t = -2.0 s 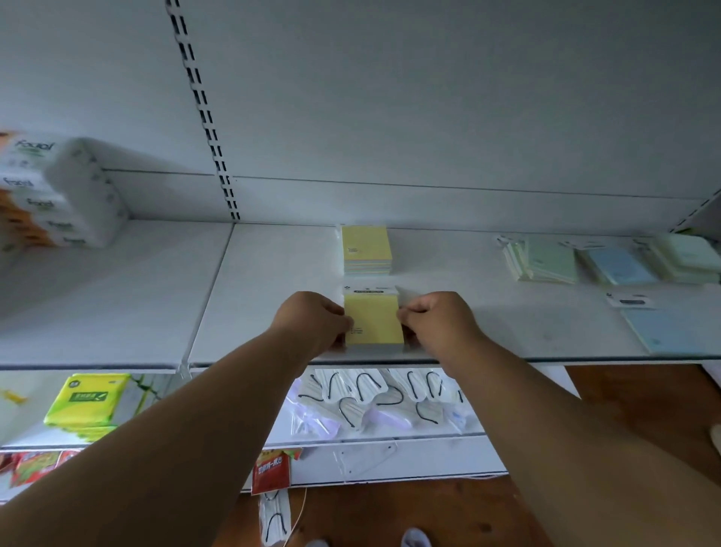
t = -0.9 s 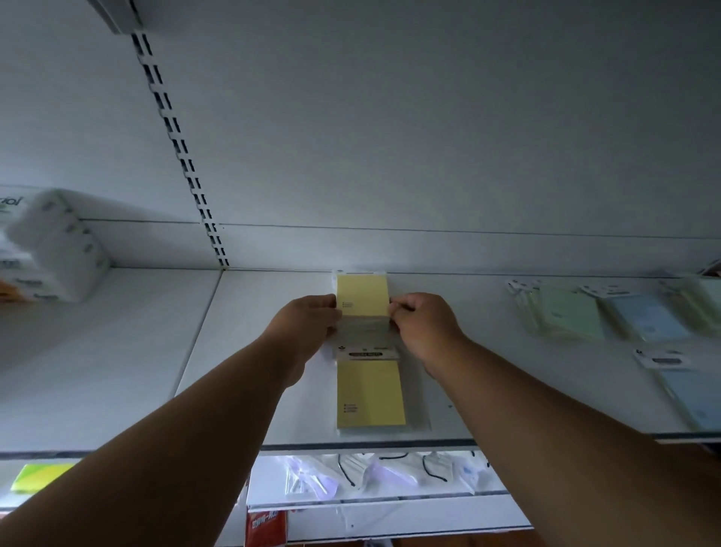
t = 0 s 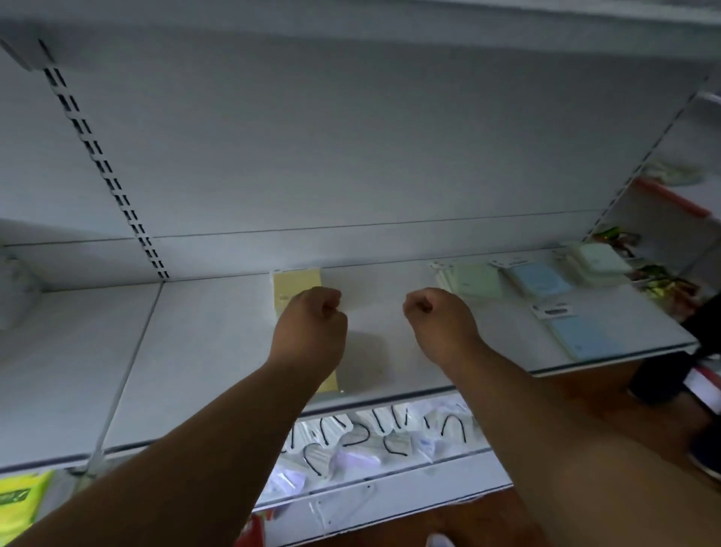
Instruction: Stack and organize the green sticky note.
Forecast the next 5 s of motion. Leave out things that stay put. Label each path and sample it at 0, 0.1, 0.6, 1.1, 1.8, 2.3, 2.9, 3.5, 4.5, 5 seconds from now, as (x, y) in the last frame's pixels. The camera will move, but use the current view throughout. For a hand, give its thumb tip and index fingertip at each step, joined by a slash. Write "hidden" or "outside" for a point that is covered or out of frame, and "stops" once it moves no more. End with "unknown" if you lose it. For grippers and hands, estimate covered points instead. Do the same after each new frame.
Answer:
stack of green sticky notes: (473, 281) (473, 281) (472, 281) (456, 289) (445, 288) (433, 281) stops
left hand: (330, 312)/(345, 297) (363, 308)/(374, 293) (454, 284)/(449, 299) (442, 302)/(431, 285) (430, 296)/(417, 273) (416, 275)/(406, 288) (418, 298)/(404, 300) (418, 301)/(405, 302) (419, 297)/(412, 291) (424, 294)/(411, 286)
right hand: (407, 301)/(404, 301) (436, 301)/(433, 299) (479, 287)/(484, 279) (467, 304)/(469, 279) (454, 290)/(453, 283) (449, 269)/(454, 290) (448, 297)/(459, 300) (452, 301)/(465, 302) (454, 292)/(457, 285) (478, 294)/(481, 290)

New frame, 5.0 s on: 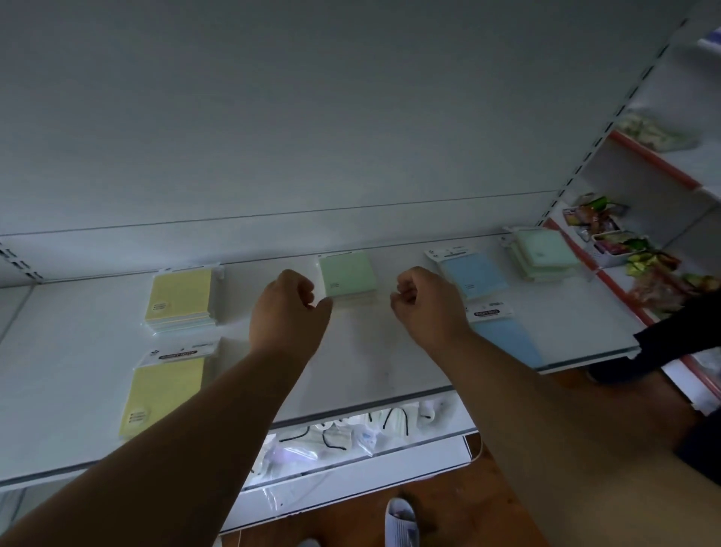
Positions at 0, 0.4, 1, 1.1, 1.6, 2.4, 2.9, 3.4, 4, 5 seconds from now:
stack of green sticky notes: (544, 253) (544, 253) (536, 246) (541, 243) (429, 291) (366, 340) (361, 341) (365, 344) stops
left hand: (326, 298)/(311, 289) (465, 272)/(464, 267) (536, 252)/(521, 258) (542, 248)/(531, 254) (421, 322)/(418, 264) (347, 364)/(345, 317) (341, 344)/(331, 365) (348, 384)/(329, 387) (351, 387)/(335, 385) (340, 359)/(341, 372)
right hand: (394, 296)/(400, 290) (503, 258)/(506, 249) (542, 257)/(542, 253) (557, 254)/(552, 250) (445, 303)/(448, 265) (374, 356)/(380, 314) (368, 336)/(392, 359) (396, 384)/(414, 384) (396, 380)/(415, 384) (410, 337)/(399, 355)

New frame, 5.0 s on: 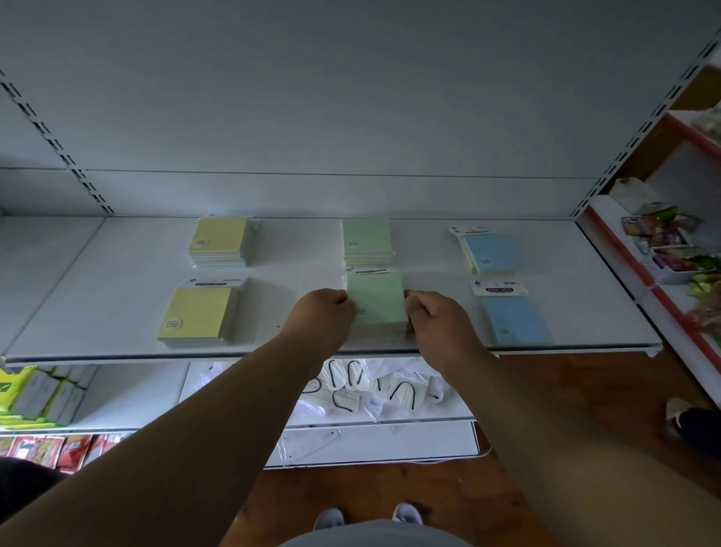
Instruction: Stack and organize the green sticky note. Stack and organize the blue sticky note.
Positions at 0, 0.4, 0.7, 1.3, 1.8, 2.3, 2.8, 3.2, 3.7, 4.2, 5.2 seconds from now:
stack of blue sticky notes: (490, 250) (490, 250) (490, 250) (490, 250) (495, 248) (504, 236) (504, 241) (495, 239) (500, 237) (509, 239) (517, 240)
left hand: (346, 305)/(346, 319) (347, 304)/(347, 319) (348, 310)/(357, 314) (446, 272)/(452, 263) (488, 257)/(473, 251) (480, 243)/(481, 225) (476, 240)/(474, 235) (474, 232)/(464, 248) (478, 254)/(467, 250) (483, 258)/(475, 254) (503, 309)/(494, 297)
right hand: (413, 294)/(401, 311) (420, 296)/(411, 313) (413, 295)/(405, 309) (505, 258)/(499, 263) (514, 260)/(517, 261) (520, 236)/(530, 227) (519, 243)/(526, 240) (509, 230)/(515, 249) (517, 260)/(531, 265) (524, 259)/(534, 268) (544, 300)/(551, 290)

